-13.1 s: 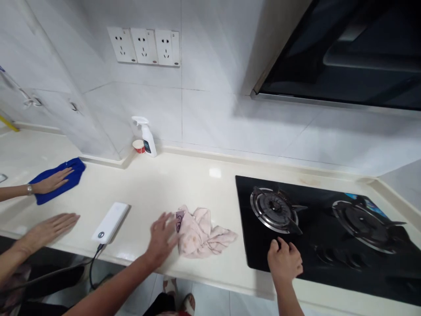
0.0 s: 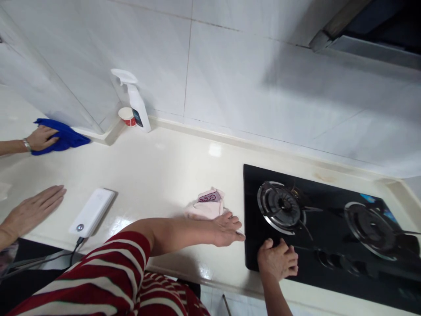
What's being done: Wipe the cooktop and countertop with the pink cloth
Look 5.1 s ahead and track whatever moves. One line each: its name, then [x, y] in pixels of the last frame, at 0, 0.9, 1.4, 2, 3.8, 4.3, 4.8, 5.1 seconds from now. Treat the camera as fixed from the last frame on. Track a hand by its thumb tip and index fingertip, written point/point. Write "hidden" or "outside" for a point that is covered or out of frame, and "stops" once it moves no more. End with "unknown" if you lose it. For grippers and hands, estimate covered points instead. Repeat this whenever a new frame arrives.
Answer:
pink cloth: [207, 208] [200, 219] [200, 218] [207, 228] [209, 220] [207, 217] [206, 217] [207, 221]
left hand: [228, 236]/[239, 242] [227, 246]/[234, 250] [232, 246]/[234, 244] [236, 236]/[237, 237] [247, 231]/[243, 223] [239, 242]/[243, 240] [239, 239]/[242, 238] [240, 256]/[244, 256]

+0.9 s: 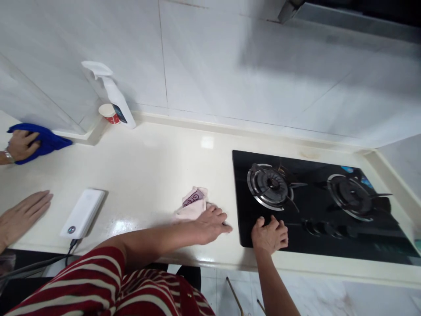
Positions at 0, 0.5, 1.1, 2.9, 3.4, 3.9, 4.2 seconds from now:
pink cloth: [194, 208] [194, 207] [201, 215] [204, 208] [201, 206] [200, 206] [201, 209]
left hand: [221, 229]/[229, 232] [227, 228]/[229, 227] [229, 218]/[230, 219] [240, 213]/[236, 207] [234, 224]/[237, 222] [234, 222]/[236, 220] [235, 237]/[239, 237]

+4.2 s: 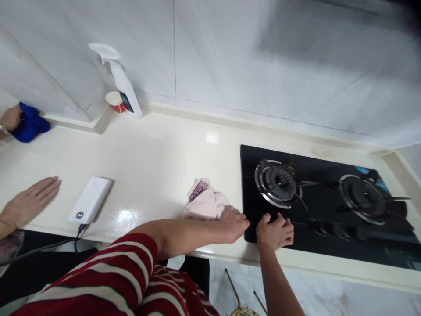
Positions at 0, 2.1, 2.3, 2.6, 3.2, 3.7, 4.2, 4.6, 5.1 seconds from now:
pink cloth: [205, 203] hidden hidden hidden [320, 251] [221, 204] [215, 154] [165, 188] [222, 177]
left hand: [238, 232]/[242, 232] [156, 210]/[156, 202] [156, 209]/[156, 202] [156, 209]/[157, 201] [156, 210]/[157, 203] [155, 212]/[158, 204] [154, 215]/[158, 209] [153, 215]/[150, 201] [157, 212]/[154, 199]

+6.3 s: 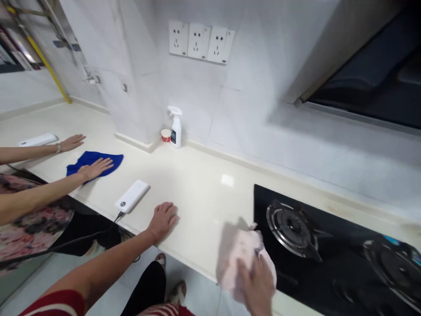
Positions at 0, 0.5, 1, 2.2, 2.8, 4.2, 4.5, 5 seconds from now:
pink cloth: hidden [238, 208] [194, 161] [170, 234] [194, 282] [172, 230] [171, 222] [179, 193]
left hand: [175, 217]/[177, 211] [148, 225]/[152, 218] [149, 231]/[154, 218] [151, 244]/[157, 231] [179, 288]/[185, 276] [155, 223]/[158, 211] [157, 228]/[161, 211] [158, 225]/[160, 206]

